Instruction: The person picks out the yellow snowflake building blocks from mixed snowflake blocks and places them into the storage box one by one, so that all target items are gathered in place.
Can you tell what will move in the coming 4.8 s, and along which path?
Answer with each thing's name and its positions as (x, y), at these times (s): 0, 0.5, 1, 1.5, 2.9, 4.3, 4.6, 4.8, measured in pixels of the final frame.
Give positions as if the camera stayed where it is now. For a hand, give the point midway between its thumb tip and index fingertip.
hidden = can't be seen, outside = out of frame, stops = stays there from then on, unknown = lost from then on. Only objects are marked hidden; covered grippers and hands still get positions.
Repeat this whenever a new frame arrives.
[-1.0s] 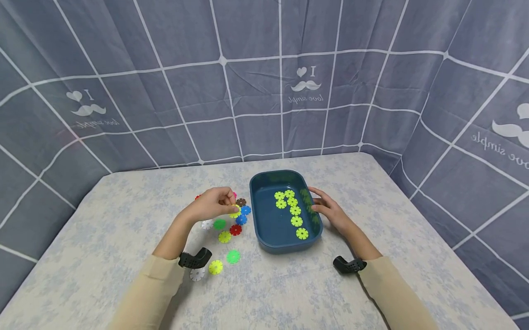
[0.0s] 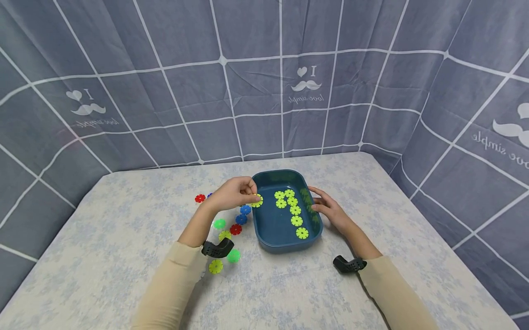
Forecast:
yellow snowflake block: (257, 201) (268, 201) (276, 204) (282, 207) (283, 213) stops
left hand: (255, 199) (266, 198) (275, 201) (282, 204) (282, 213) (282, 213) (284, 207) (285, 203)

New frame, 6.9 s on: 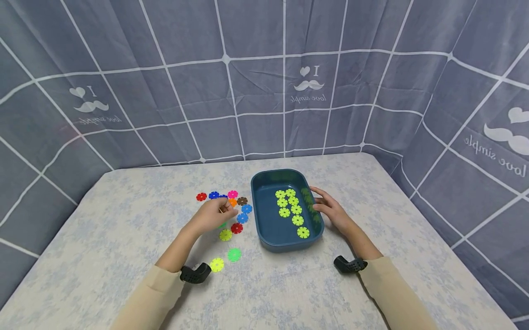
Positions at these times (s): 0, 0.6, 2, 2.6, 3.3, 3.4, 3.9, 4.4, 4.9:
yellow snowflake block: (226, 235) (226, 235) (226, 234) (225, 234) (224, 225) (225, 223) (234, 216) (243, 210) (255, 207)
left hand: (230, 215) (223, 224) (222, 235) (219, 233) (219, 222) (221, 221) (228, 215) (238, 209) (251, 207)

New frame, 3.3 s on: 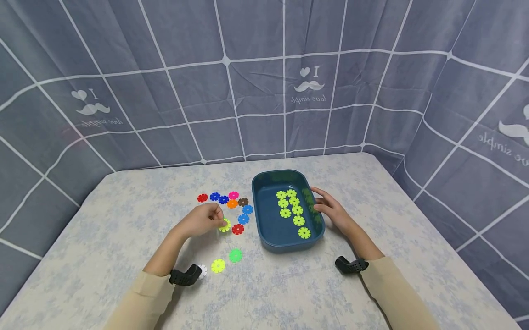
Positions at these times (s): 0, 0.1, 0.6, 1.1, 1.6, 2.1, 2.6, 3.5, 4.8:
yellow snowflake block: (225, 225) (226, 224) (235, 217) (244, 211) (255, 208) (267, 210) (278, 211) (289, 216) (287, 221)
left hand: (220, 223) (222, 222) (229, 216) (239, 209) (251, 208) (263, 209) (275, 209) (287, 214) (286, 220)

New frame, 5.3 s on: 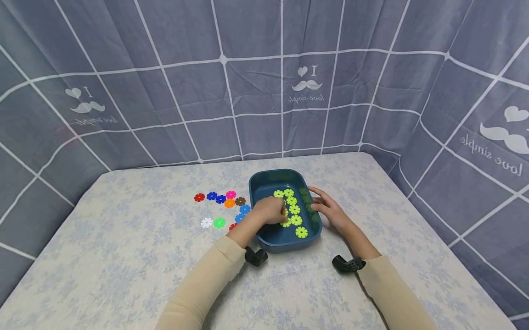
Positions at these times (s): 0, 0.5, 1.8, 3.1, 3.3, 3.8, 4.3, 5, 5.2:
left hand: (283, 221) (283, 222) (286, 213) (252, 214) (245, 216) (231, 225) (220, 233) (214, 253) (214, 256)

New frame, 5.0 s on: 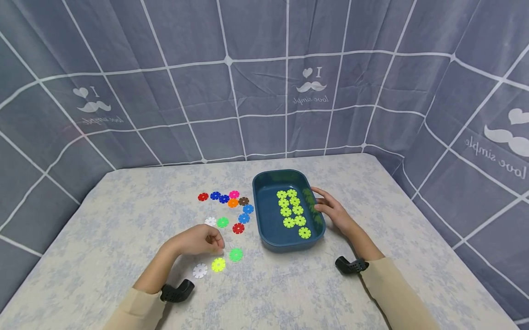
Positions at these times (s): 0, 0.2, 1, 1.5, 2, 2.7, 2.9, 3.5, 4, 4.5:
yellow snowflake block: (218, 265) (218, 265) (219, 263) (219, 256) (219, 244) (231, 232) (235, 229) (250, 224) (259, 219) (270, 218)
left hand: (218, 252) (218, 255) (215, 265) (214, 255) (216, 242) (228, 230) (232, 228) (248, 222) (257, 218) (268, 217)

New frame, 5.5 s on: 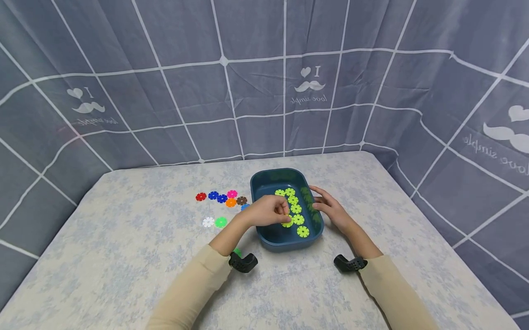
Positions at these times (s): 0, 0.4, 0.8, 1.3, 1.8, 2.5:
yellow snowflake block: (287, 221) (290, 226) (290, 231) stops
left hand: (286, 220) (289, 223) (290, 230) stops

